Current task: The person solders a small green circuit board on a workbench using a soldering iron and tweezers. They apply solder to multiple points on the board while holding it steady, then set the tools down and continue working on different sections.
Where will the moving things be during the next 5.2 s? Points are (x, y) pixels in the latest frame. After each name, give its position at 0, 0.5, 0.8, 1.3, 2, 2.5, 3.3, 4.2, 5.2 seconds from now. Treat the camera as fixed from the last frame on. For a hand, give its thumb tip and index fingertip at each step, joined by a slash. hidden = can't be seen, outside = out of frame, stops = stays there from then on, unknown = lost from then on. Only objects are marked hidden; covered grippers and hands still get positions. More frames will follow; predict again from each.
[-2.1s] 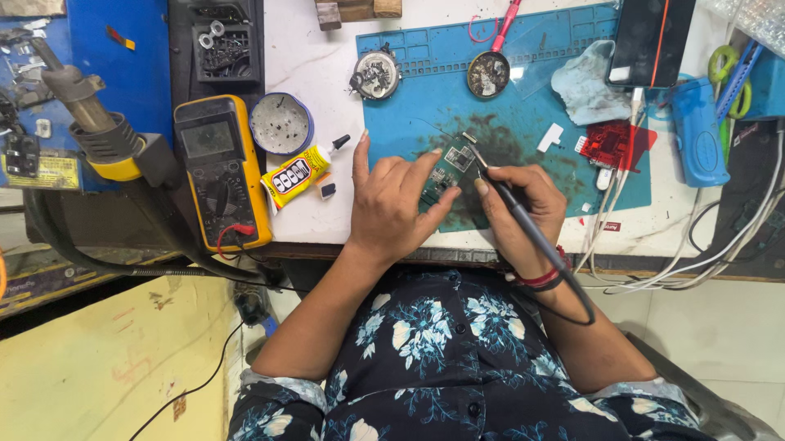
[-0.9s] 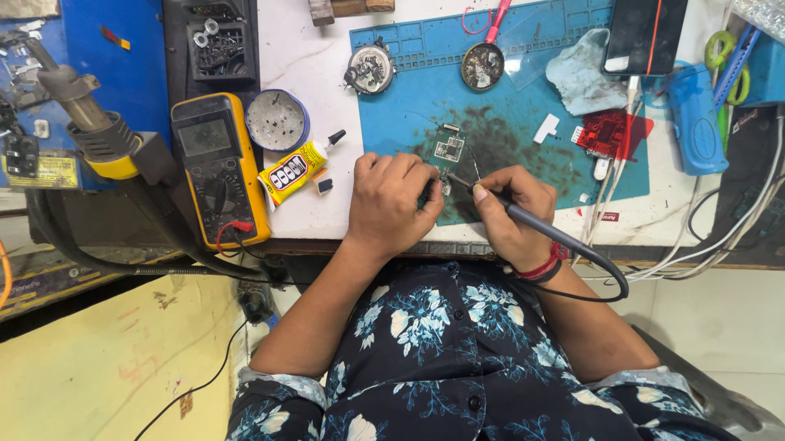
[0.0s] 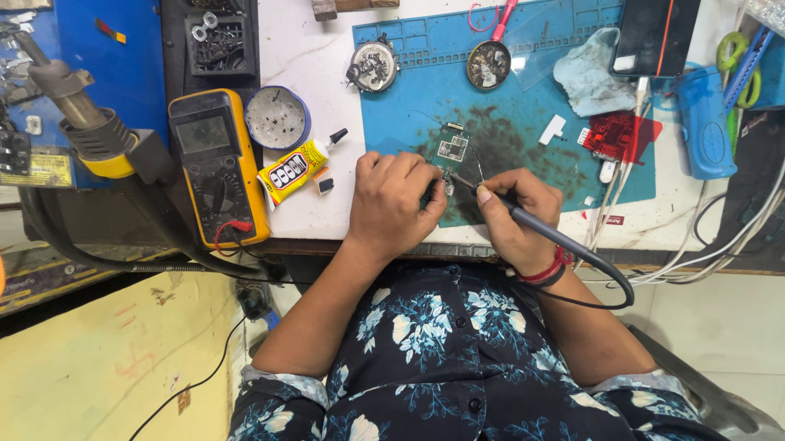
grey soldering iron: (522, 217) (524, 216) (517, 214) (518, 215) (519, 211) (519, 209) (512, 213) (508, 214) (496, 209)
left hand: (441, 184)/(435, 179) (442, 185)/(436, 179) (442, 185)/(436, 181) (441, 185)/(435, 181) (451, 194)/(431, 165) (434, 182)/(431, 140) (437, 178)/(436, 134) (437, 177)/(437, 136) (433, 176)/(448, 142)
right hand: (485, 190)/(489, 188) (488, 187)/(491, 187) (480, 188)/(487, 186) (481, 187)/(486, 183) (485, 181)/(491, 176) (482, 181)/(490, 169) (476, 184)/(484, 182) (470, 187)/(478, 183) (464, 177)/(474, 153)

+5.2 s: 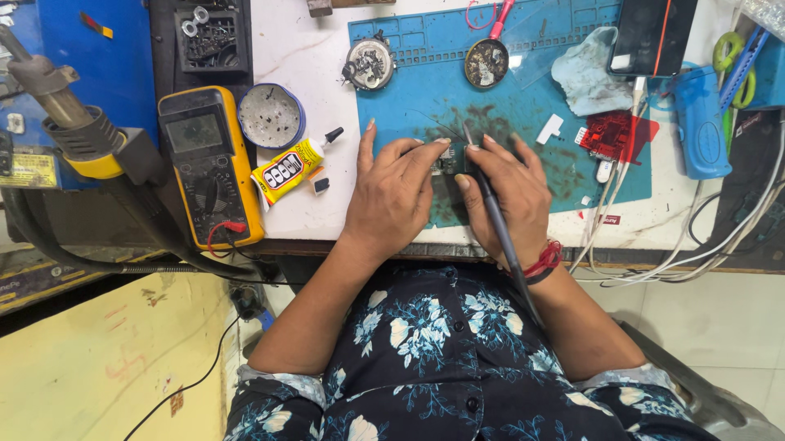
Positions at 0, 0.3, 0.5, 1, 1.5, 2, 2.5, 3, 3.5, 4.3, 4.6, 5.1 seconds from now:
grey soldering iron: (493, 208) (509, 211) (515, 204) (527, 216) (512, 216) stops
small green circuit board: (449, 162) (445, 187) (445, 189) (448, 180) stops
left hand: (429, 175)/(445, 141) (420, 164)/(423, 139) (430, 189)/(429, 154) (451, 205)/(438, 141) stops
right hand: (460, 177)/(470, 152) (478, 179)/(486, 157) (486, 172)/(499, 158) (494, 187)/(497, 180) (475, 191)/(480, 191) stops

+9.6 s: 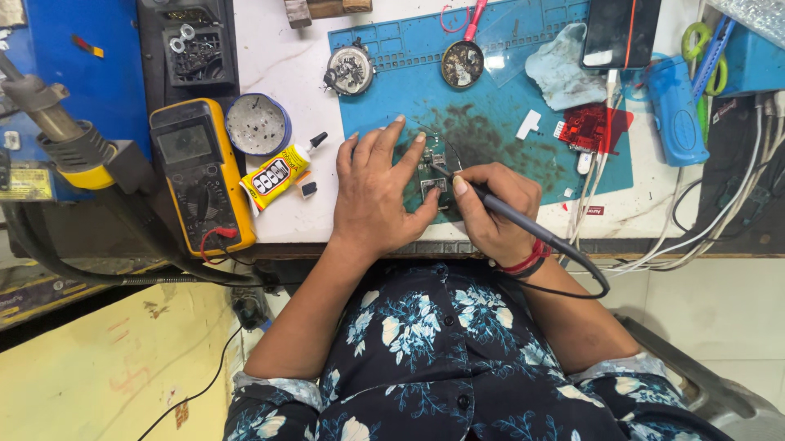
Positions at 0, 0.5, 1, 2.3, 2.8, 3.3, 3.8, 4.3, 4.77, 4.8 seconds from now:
grey soldering iron: (495, 205) (505, 206) (599, 218) (656, 176) (637, 158) (633, 150) (654, 159) (631, 107) (577, 204) (556, 207)
metal tweezers: hidden hidden hidden hidden hidden (627, 96) (636, 81) (629, 66) (566, 147) (523, 167)
red translucent plastic sheet: (595, 127) (595, 127) (595, 127) (599, 111) (558, 116) stops
white phone charging cable: (604, 147) (604, 147) (604, 147) (625, 149) (576, 148) stops
left hand: (436, 195)/(419, 139) (437, 197)/(415, 129) (442, 208)/(415, 123) (443, 206)/(416, 128) (444, 206)/(417, 127) (444, 205)/(417, 126) (445, 205)/(419, 127) (446, 206)/(421, 126) (455, 207)/(441, 150) (457, 213)/(447, 158)
right hand: (461, 178)/(464, 178) (471, 179)/(472, 173) (576, 163)/(580, 148) (660, 149)/(677, 129) (638, 137)/(647, 130) (620, 131)/(650, 121) (651, 130)/(675, 121) (639, 86)/(644, 80) (564, 157)/(584, 162) (536, 173)/(558, 176)

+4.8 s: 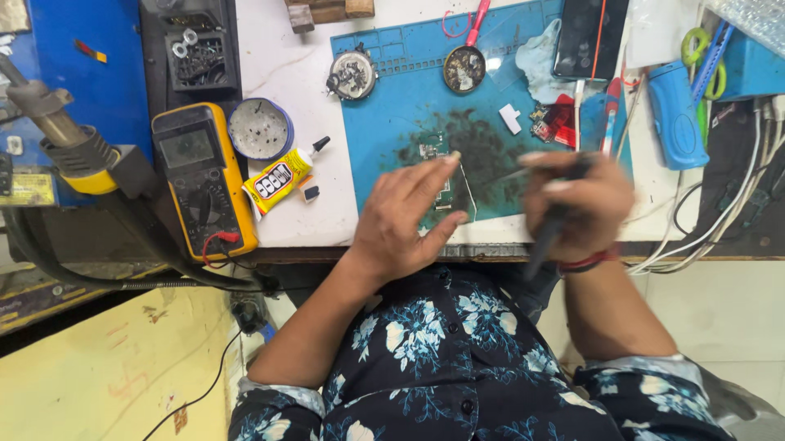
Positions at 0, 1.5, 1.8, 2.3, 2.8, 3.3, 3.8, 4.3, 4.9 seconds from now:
grey soldering iron: (558, 211) (487, 206) (496, 205) (502, 203) (500, 201) (520, 210) (509, 211) (502, 210) (501, 208)
metal tweezers: (525, 170) (227, 131) (201, 147) (234, 135) (208, 152) (378, 173) (385, 180) stops
left hand: (458, 216)/(449, 161) (255, 121)/(249, 115) (239, 130)/(227, 125) (259, 133)/(254, 128) (246, 134)/(239, 127) (405, 174)/(403, 165) stops
right hand: (537, 176)/(560, 179) (451, 191)/(467, 169) (466, 191)/(475, 163) (482, 195)/(495, 150) (474, 187)/(492, 150) (487, 190)/(498, 172) (473, 183)/(479, 182) (464, 185)/(471, 181) (463, 182)/(470, 180)

